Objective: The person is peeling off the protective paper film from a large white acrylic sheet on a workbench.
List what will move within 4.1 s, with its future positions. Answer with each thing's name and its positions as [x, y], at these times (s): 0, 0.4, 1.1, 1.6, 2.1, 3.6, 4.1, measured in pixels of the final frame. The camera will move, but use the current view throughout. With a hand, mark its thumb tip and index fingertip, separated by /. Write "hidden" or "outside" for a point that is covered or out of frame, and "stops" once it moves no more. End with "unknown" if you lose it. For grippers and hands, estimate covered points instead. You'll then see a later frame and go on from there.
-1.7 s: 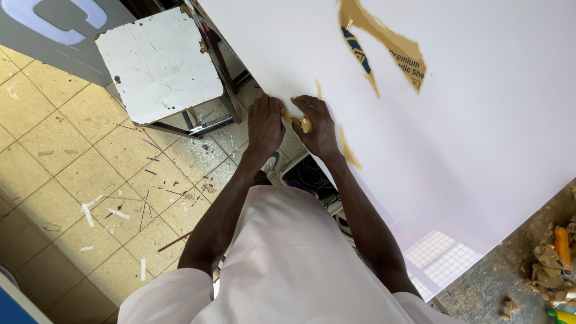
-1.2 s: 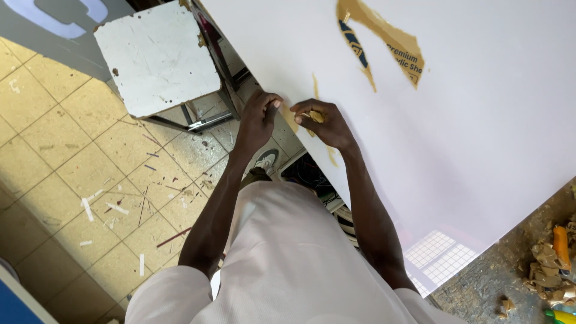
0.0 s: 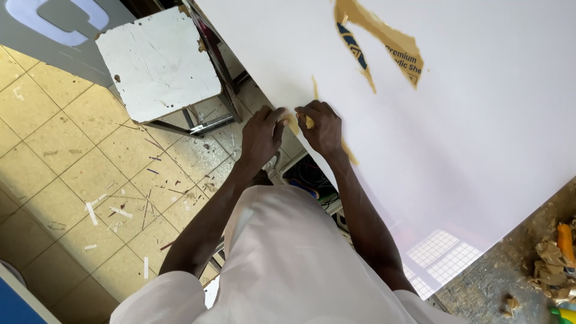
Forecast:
crumpled wad of brown paper film: [309, 121] [300, 122] [336, 135] [327, 93] [320, 94] [320, 116] [320, 118]
left hand: [284, 120]/[284, 111] [280, 121]/[284, 114] [282, 114]/[285, 114] [301, 75]/[308, 67] [297, 73]/[307, 66] [301, 94]/[315, 81] [302, 115]/[314, 106]
right hand: [300, 114]/[297, 112] [295, 117]/[290, 111] [320, 137]/[318, 132] [318, 90]/[319, 73] [312, 92]/[315, 73] [319, 113]/[318, 101] [319, 114]/[318, 98]

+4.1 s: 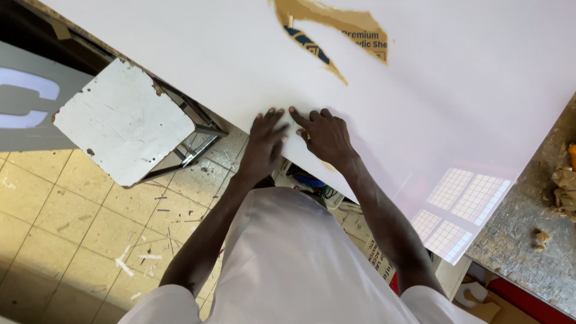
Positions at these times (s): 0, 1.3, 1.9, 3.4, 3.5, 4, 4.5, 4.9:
crumpled wad of brown paper film: [301, 133] [324, 132] [377, 153] [348, 144] [343, 143] [330, 145] [354, 146] [391, 160]
tapered strip of brown paper film: [334, 150] [334, 150] [334, 150] [334, 150] [334, 150] [334, 150] [334, 150] [344, 157]
left hand: [283, 138]/[292, 126] [294, 135]/[295, 123] [323, 141]/[323, 121] [318, 144]/[323, 141] [327, 139]/[329, 140] [316, 135]/[316, 138] [319, 143]/[320, 145] [337, 151]/[337, 152]
right hand: [300, 130]/[293, 114] [316, 127]/[315, 125] [367, 145]/[362, 138] [340, 143]/[335, 138] [335, 144]/[331, 139] [329, 139]/[328, 140] [340, 148]/[341, 145] [375, 161]/[372, 158]

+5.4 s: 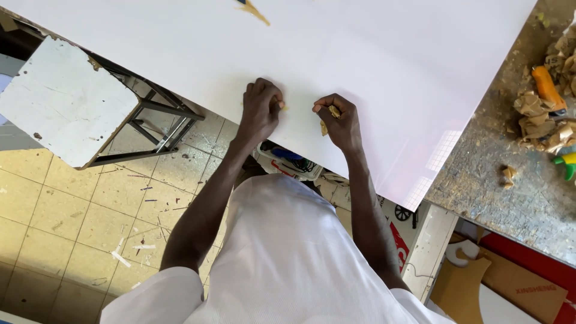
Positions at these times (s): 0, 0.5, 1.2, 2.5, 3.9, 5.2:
crumpled wad of brown paper film: [332, 112] [334, 116] [328, 113] [273, 112] [268, 137] hidden
tapered strip of brown paper film: [283, 106] [275, 104] [271, 97] [259, 91] hidden hidden
left hand: [282, 102]/[280, 102] [295, 105]/[281, 101] [262, 108]/[278, 110] [254, 74]/[258, 85] [229, 100]/[236, 57] [215, 89]/[220, 82]
right hand: [316, 107]/[314, 106] [319, 110]/[316, 109] [312, 108]/[310, 106] [266, 101]/[266, 100] [287, 122]/[290, 130] [230, 105]/[232, 91]

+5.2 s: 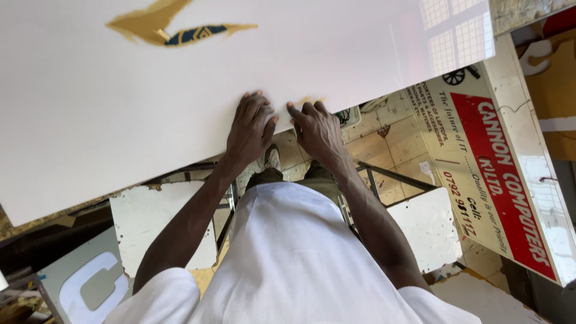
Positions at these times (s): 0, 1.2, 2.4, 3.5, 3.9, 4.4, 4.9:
crumpled wad of brown paper film: hidden [336, 132] [334, 134] [328, 129] [316, 136] stops
left hand: [278, 118]/[273, 111] [308, 119]/[297, 92] [304, 118]/[298, 94] [304, 115]/[310, 104] [297, 105]/[299, 93] stops
right hand: [296, 118]/[287, 108] [333, 130]/[346, 98] [324, 135]/[338, 96] [324, 128]/[339, 94] [321, 136]/[327, 98] [321, 137]/[328, 98] [316, 142]/[320, 102]

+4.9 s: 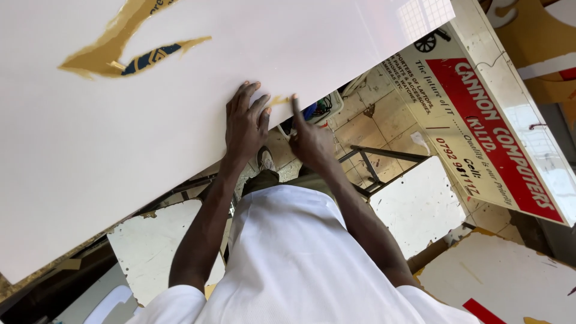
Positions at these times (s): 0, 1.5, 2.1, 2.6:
small scrap of brown paper film: [279, 100] [246, 97] stops
left hand: [268, 108]/[268, 96] [247, 93]/[249, 96] stops
right hand: [296, 138]/[291, 99] [284, 124]/[264, 112] [296, 114]/[270, 108] [309, 104]/[283, 98]

